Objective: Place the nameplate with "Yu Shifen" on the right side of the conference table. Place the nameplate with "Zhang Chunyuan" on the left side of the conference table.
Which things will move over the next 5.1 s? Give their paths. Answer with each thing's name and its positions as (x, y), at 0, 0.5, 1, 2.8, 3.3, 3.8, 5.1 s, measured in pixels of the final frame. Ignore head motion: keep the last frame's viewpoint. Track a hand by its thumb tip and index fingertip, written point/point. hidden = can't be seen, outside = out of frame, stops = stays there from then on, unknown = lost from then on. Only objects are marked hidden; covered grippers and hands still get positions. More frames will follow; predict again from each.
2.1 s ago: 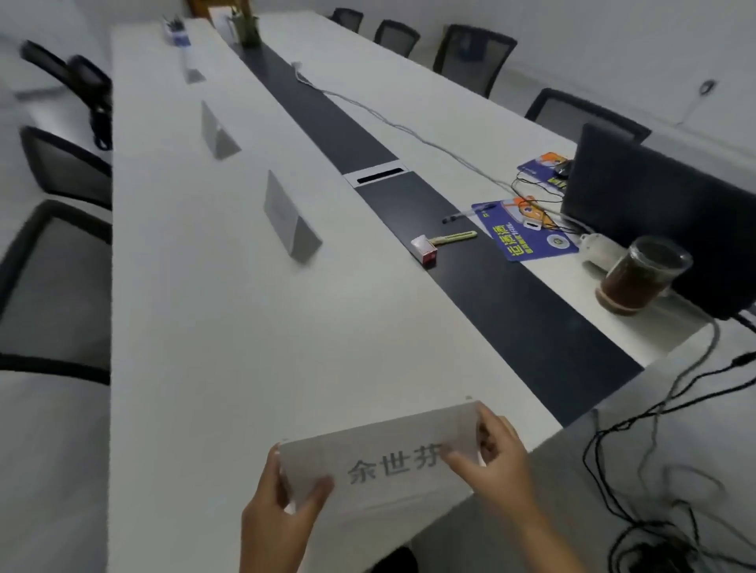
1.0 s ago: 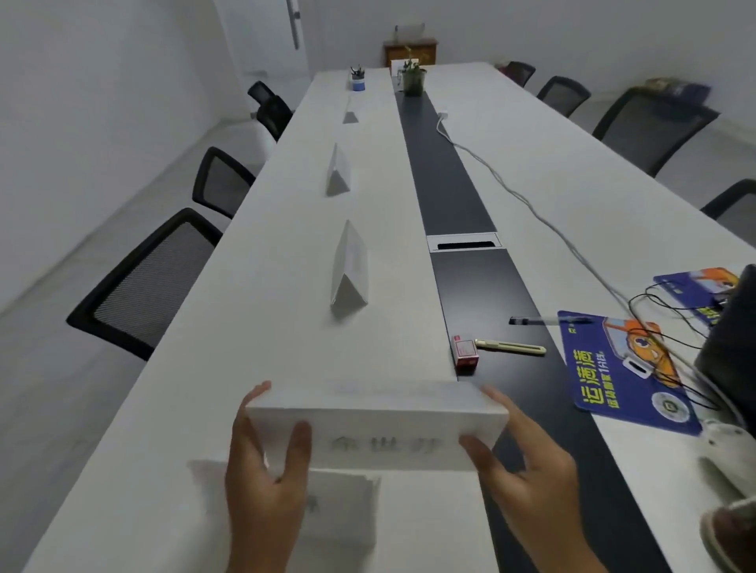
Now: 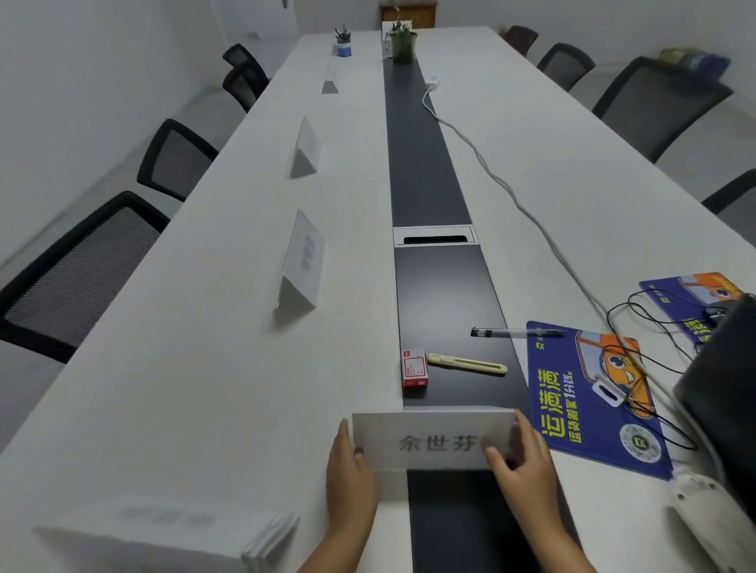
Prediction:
white tent nameplate printed 张春源 (Zhang Chunyuan): (165, 543) (165, 543) (165, 543) hidden hidden hidden outside
left hand: (358, 449)/(347, 420) (353, 459)/(354, 442) (351, 572)/(361, 548) unknown
right hand: (484, 446)/(509, 409) (490, 465)/(497, 460) (480, 525)/(496, 506) unknown

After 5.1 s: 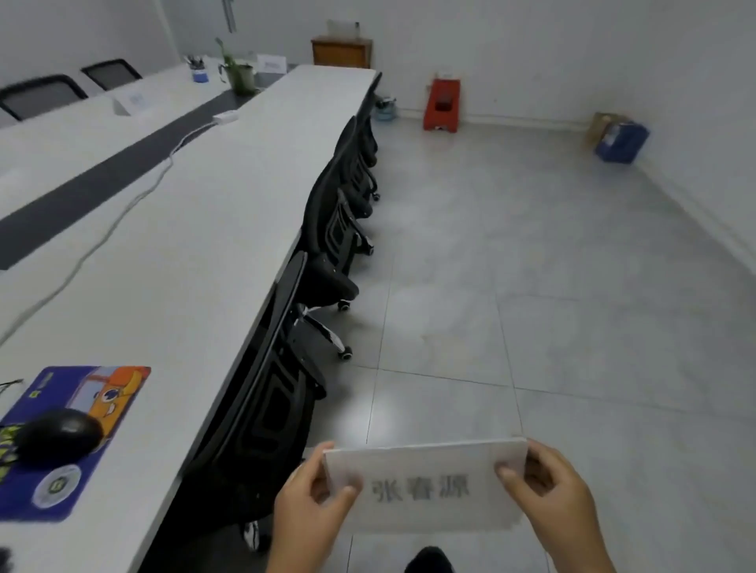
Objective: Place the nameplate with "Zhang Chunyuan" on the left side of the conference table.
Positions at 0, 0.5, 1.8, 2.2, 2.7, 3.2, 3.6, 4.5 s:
white tent nameplate printed 张春源 (Zhang Chunyuan): (423, 486) (344, 247) (224, 177) (131, 262) (104, 306) (88, 318) (80, 325) (67, 330)
white tent nameplate printed 李利春 (Li Lichun): hidden hidden (268, 284) (268, 284) (268, 284) (268, 284) (268, 284) (263, 269)
left hand: (354, 497)/(340, 451) (305, 263)/(281, 238) (193, 190)/(178, 183) (95, 262)/(52, 265) (73, 317)/(31, 329) (74, 343)/(75, 343) (65, 349)/(50, 356) (218, 216)/(193, 218)
right hand: (494, 475)/(504, 452) (384, 221)/(380, 203) (233, 145)/(225, 138) (156, 206)/(132, 204) (120, 255)/(109, 249) (121, 270)/(129, 272) (117, 272)/(120, 281) (252, 184)/(245, 178)

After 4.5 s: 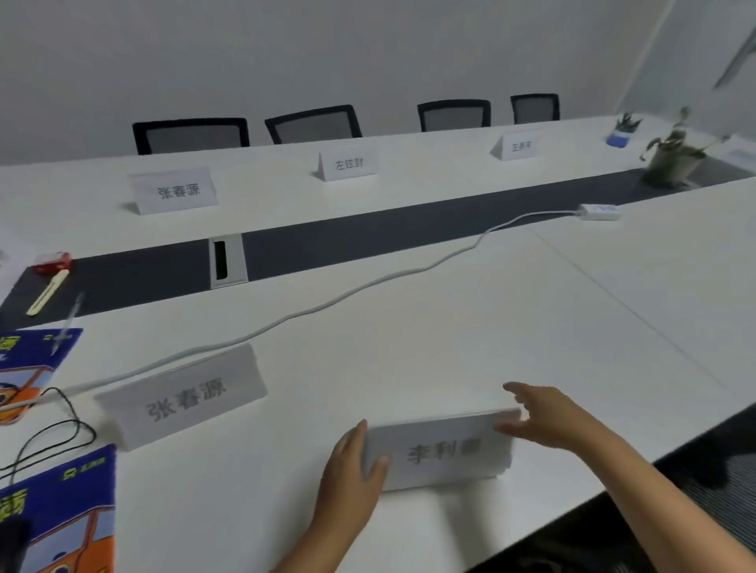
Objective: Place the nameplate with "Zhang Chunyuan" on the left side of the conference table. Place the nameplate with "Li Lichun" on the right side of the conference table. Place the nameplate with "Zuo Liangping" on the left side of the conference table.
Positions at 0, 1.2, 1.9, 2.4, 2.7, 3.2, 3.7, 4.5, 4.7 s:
white tent nameplate printed 李利春 (Li Lichun): (441, 450) (454, 323) (452, 312) (462, 306) stops
white tent nameplate printed 左亮平 (Zuo Liangping): hidden hidden hidden hidden (432, 430) (428, 455) (450, 515) outside outside
left hand: (381, 447)/(359, 408) (439, 306)/(420, 293) (429, 324)/(431, 328) (430, 327)/(435, 330) (416, 332)/(406, 322) (367, 421)/(368, 422) (372, 498)/(361, 441) outside outside
right hand: (490, 422)/(500, 385) (503, 282)/(512, 268) (503, 312)/(513, 315) (504, 310)/(507, 314) (511, 336)/(516, 326) (486, 417)/(484, 398) (540, 570)/(575, 536) unknown

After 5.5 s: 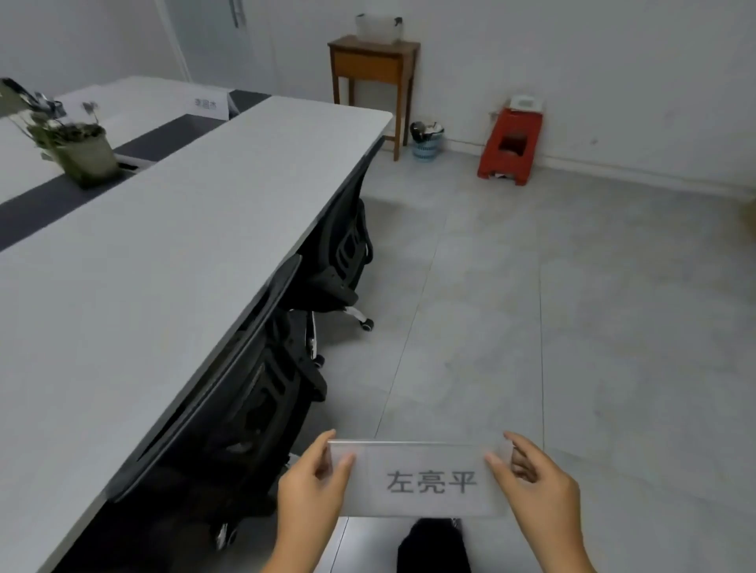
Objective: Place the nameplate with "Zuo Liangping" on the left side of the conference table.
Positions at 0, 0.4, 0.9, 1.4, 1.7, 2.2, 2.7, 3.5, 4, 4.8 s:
white tent nameplate printed 左亮平 (Zuo Liangping): (422, 479) (390, 277) (292, 205) (253, 240) (245, 235) (98, 285) (35, 361) outside outside outside
left hand: (346, 459)/(335, 431) (335, 245)/(323, 231) (241, 184)/(227, 177) (207, 222)/(191, 223) (199, 217)/(184, 221) (60, 235)/(17, 239) outside outside outside outside
right hand: (486, 462)/(497, 437) (423, 232)/(429, 217) (303, 151)/(304, 141) (257, 189)/(253, 186) (240, 176)/(244, 177) (120, 205)/(110, 199) (43, 282)/(32, 270) (37, 308)/(47, 311) stops

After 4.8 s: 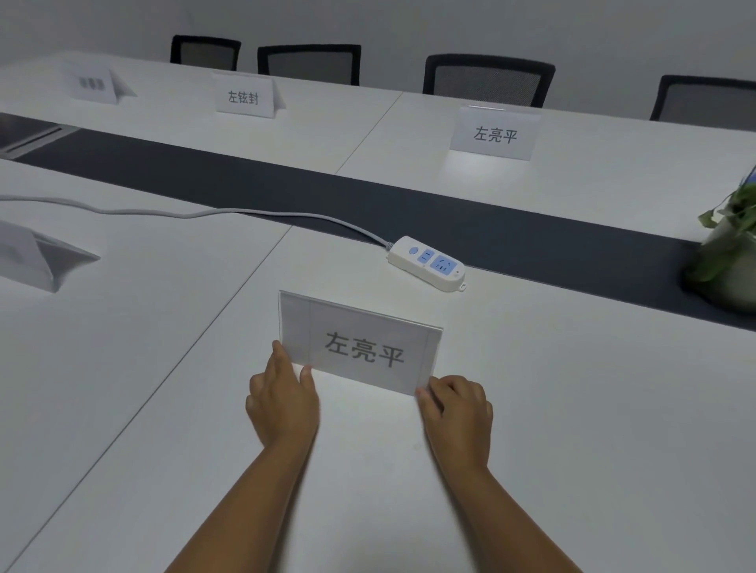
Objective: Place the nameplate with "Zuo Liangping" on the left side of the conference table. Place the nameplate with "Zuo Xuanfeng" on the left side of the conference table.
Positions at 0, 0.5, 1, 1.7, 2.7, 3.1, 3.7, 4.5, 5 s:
left hand: (303, 366)/(271, 341) (304, 374)/(265, 349) outside outside outside outside outside outside outside
right hand: (423, 389)/(424, 393) (424, 388)/(449, 361) outside outside outside outside outside outside outside

